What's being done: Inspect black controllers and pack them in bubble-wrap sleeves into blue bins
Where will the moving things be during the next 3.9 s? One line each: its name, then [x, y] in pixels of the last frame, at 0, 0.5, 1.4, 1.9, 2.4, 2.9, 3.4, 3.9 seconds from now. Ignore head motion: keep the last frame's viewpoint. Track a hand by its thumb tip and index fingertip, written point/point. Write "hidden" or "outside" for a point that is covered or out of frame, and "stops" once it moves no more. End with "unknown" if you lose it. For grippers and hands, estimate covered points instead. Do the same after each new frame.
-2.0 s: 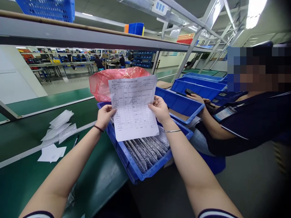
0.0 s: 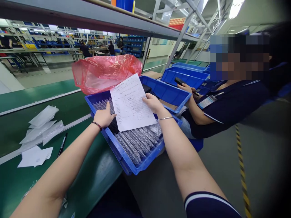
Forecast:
printed paper form: [132, 104] [131, 101] [124, 101] [127, 102] [125, 105] [134, 102] [146, 122] [145, 122]
left hand: [115, 114]/[108, 103] [118, 105]/[106, 94] [114, 106]/[111, 98] [114, 106]/[112, 99] [117, 107]/[120, 106] [116, 113]/[118, 108] [117, 122]/[114, 120] [118, 124]/[113, 120]
right hand: [141, 99]/[141, 98] [145, 94]/[146, 93] [140, 102]/[139, 93] [139, 103]/[138, 95] [126, 107]/[123, 105] [153, 110]/[145, 106] [153, 125]/[146, 117] [155, 128]/[152, 127]

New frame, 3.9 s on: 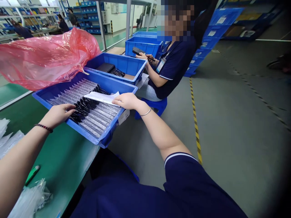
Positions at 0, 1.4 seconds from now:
bundle of clear plastic strips: [31, 200] outside
left hand: [78, 110]/[75, 108] [52, 196]/[24, 194]
right hand: [112, 101]/[113, 101] [47, 213]/[25, 215]

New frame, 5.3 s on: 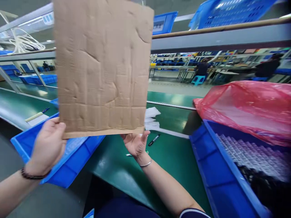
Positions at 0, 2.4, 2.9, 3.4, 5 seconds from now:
blue bin of sleeved controllers: [252, 167] [252, 167] [252, 167] [252, 167] [258, 193]
brown cardboard sheet: [103, 68] [105, 102] stops
bunch of clear plastic bags: [152, 118] [152, 117] [152, 123] [142, 134] [138, 129]
left hand: [69, 121]/[69, 118] [156, 121]/[153, 112] [156, 122]/[155, 118] [152, 130]/[148, 129] [171, 139]/[173, 138]
right hand: [146, 130]/[128, 121] outside unknown

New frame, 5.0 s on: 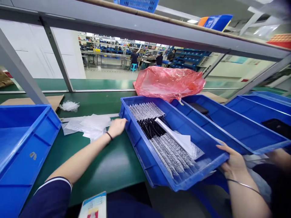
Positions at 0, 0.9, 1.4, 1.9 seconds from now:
blue bin of sleeved controllers: [168, 139] [126, 116] [126, 110] [125, 104]
left hand: [123, 120]/[124, 118] [105, 141]/[108, 141] unknown
right hand: [218, 145]/[214, 138] [181, 110]/[181, 111] unknown

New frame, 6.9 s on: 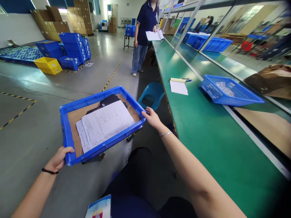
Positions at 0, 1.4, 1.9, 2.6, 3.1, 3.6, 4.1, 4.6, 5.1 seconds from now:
cardboard-lined blue tray: [103, 124] [205, 124] hidden outside outside stops
printed paper form: [107, 124] [107, 124] [107, 124] [107, 124] [235, 156] outside outside outside outside
printed paper form: hidden hidden hidden hidden hidden outside outside [290, 95] outside
right hand: [143, 112]/[146, 108] [174, 121]/[180, 121] [278, 148]/outside outside [282, 151]/[287, 143] outside outside outside outside

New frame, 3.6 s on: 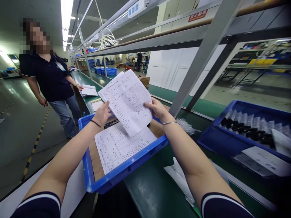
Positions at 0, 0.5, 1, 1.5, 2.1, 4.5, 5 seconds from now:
printed paper form: [131, 104] [130, 114] [145, 108] [153, 111] [139, 108] hidden hidden
printed paper form: [111, 92] [118, 88] [117, 101] [121, 105] [113, 108] hidden hidden
printed paper form: [123, 145] [123, 145] [123, 145] [123, 145] [123, 145] [122, 139] [121, 127]
left hand: [114, 101]/[114, 100] [117, 104]/[113, 100] [108, 101]/[106, 98] [110, 103]/[109, 99] [112, 103]/[111, 100] [111, 127]/[109, 122] [111, 113]/[116, 108]
right hand: [145, 105]/[142, 101] [136, 96]/[138, 93] [152, 90]/[152, 89] [148, 92]/[147, 92] [150, 91]/[152, 89] unknown

